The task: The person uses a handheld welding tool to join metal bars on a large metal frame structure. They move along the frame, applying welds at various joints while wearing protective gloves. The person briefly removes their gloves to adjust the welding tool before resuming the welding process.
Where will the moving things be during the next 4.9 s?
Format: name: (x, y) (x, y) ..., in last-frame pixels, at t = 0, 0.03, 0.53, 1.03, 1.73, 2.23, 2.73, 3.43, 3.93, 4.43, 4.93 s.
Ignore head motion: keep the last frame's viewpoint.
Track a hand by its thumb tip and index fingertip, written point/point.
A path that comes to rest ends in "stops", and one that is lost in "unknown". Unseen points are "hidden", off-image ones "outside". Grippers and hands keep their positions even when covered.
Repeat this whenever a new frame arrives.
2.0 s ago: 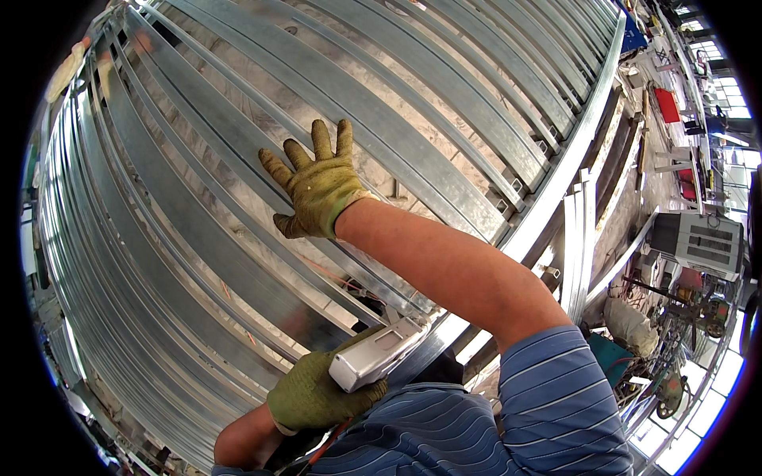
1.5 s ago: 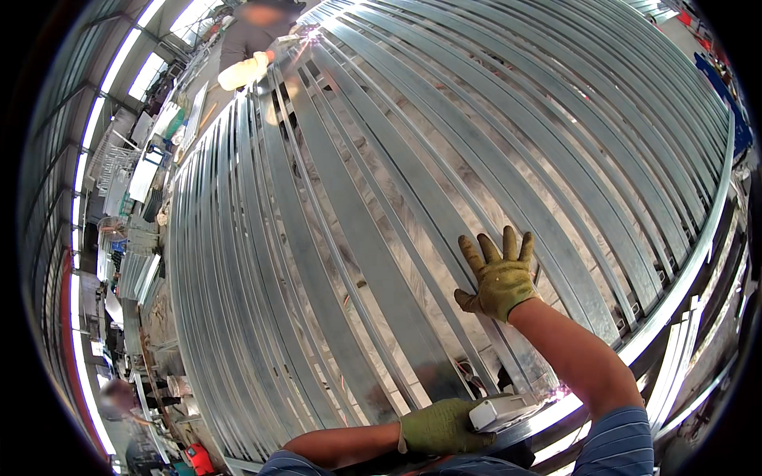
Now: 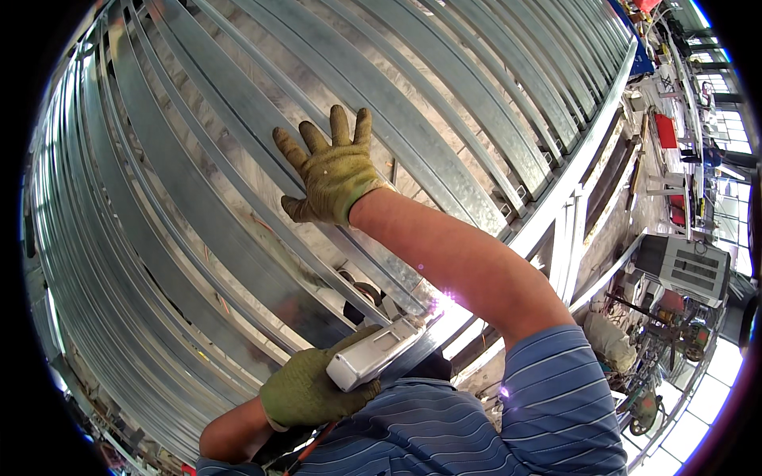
silver handheld laser welding gun: (375, 352) (375, 352) (373, 354) (370, 358) (366, 360) (363, 363) (360, 366) (358, 368) (356, 369) (353, 371) (352, 374)
left hand: (379, 393)/(375, 334) (378, 394)/(375, 334) (374, 394)/(372, 338) (371, 395)/(370, 338) (368, 398)/(367, 341) (363, 401)/(365, 342) (360, 403)/(361, 346) (357, 406)/(359, 349) (356, 408)/(356, 350) stops

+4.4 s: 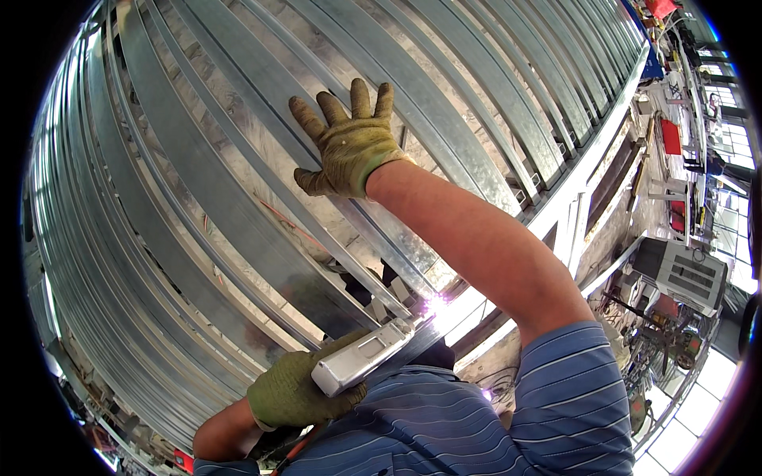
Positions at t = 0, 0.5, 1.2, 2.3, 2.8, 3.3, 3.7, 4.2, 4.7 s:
silver handheld laser welding gun: (362, 357) (360, 360) (365, 374) (365, 383) (371, 357) (382, 356) (390, 359) (385, 359) (384, 363)
left hand: (363, 396)/(366, 337) (362, 398)/(365, 340) (364, 414)/(361, 350) (362, 428)/(363, 353) (367, 399)/(374, 331) (372, 398)/(379, 332) (380, 403)/(389, 326) (375, 403)/(383, 332) (374, 409)/(381, 332)

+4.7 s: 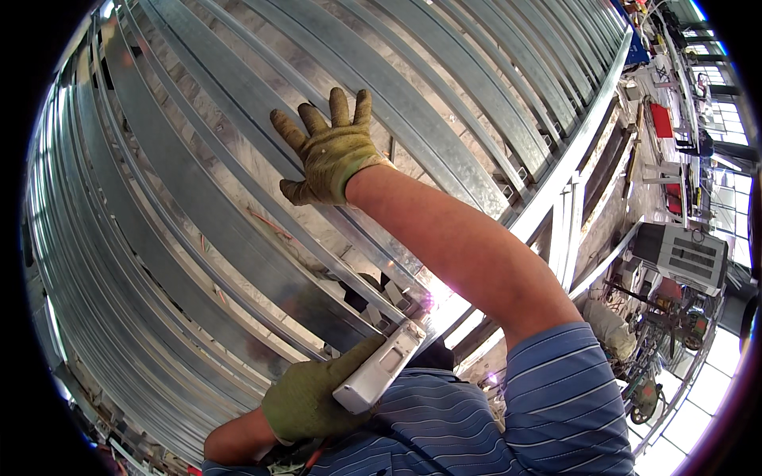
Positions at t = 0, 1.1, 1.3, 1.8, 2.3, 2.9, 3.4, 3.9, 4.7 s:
silver handheld laser welding gun: (381, 365) (374, 370) (372, 372) (369, 375) (368, 378) (375, 381) (331, 425) (312, 432) (680, 204)
left hand: (375, 411)/(376, 334) (370, 413)/(367, 347) (371, 415)/(366, 344) (370, 416)/(364, 345) (363, 419)/(362, 358) (370, 423)/(367, 359) (349, 461)/(337, 425) (355, 468)/(324, 427) (678, 229)/(663, 176)

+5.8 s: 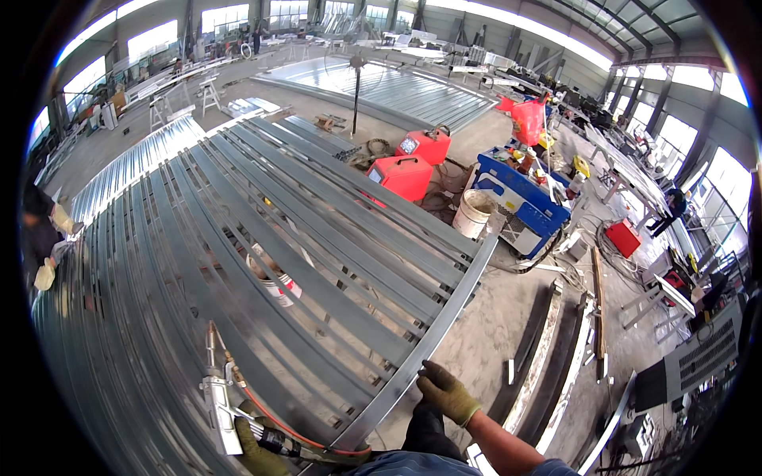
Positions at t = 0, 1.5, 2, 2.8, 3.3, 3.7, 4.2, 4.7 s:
silver handheld laser welding gun: (220, 412) (356, 217) (439, 244) (459, 248) (459, 249) (458, 251) (458, 253) (468, 252)
left hand: (237, 421)/(239, 409) (369, 223)/(356, 226) (452, 242)/(441, 251) (466, 254)/(456, 244) (466, 252)/(456, 247) (464, 254)/(455, 250) (464, 256)/(455, 253) (470, 264)/(461, 245)
right hand: (419, 380)/(423, 365) (418, 238)/(416, 214) (413, 238)/(408, 212) (414, 238)/(400, 212) stops

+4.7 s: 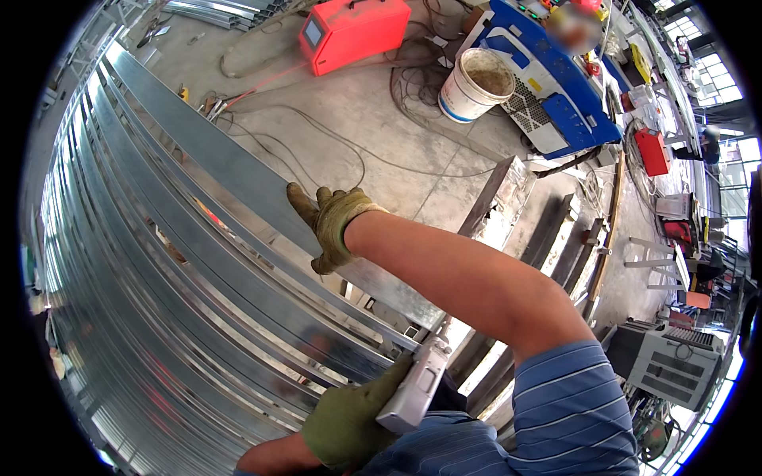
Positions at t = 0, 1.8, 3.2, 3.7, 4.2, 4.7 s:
silver handheld laser welding gun: (417, 381) (399, 365) (396, 378) (392, 380) (389, 383) (386, 384)
left hand: (407, 423)/(408, 352) (404, 398)/(398, 342) (399, 408)/(392, 356) (393, 409)/(388, 360) (393, 411)/(386, 360) (389, 412)/(383, 363)
right hand: (323, 266)/(300, 185) (440, 339)/(431, 362) stops

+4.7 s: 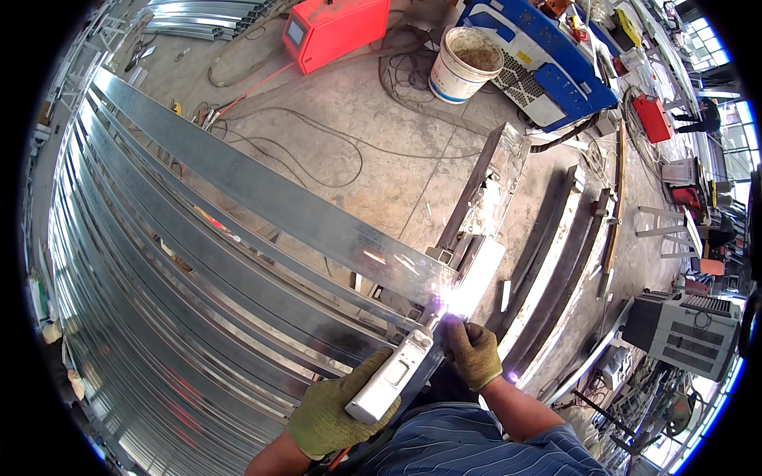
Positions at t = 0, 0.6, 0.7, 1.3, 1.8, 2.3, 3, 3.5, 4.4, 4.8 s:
silver handheld laser welding gun: (389, 375) (386, 378) (387, 379) (383, 381) (393, 390) (409, 399) (377, 419) (356, 378) (366, 373) (366, 374)
left hand: (395, 404)/(385, 353) (395, 408)/(385, 351) (396, 409)/(384, 351) (392, 411)/(380, 354) (397, 415)/(385, 368) (400, 436)/(384, 382) (392, 442)/(366, 392) (370, 411)/(360, 373) (379, 405)/(369, 363) (378, 407)/(369, 363)
right hand: (451, 321)/(444, 345) (451, 321)/(444, 344) (451, 321)/(445, 346) (451, 320)/(444, 342) (450, 325)/(446, 347) (450, 323)/(445, 347) (394, 405)/(390, 376) (366, 409)/(366, 388) (369, 405)/(369, 379) (368, 405)/(370, 381)

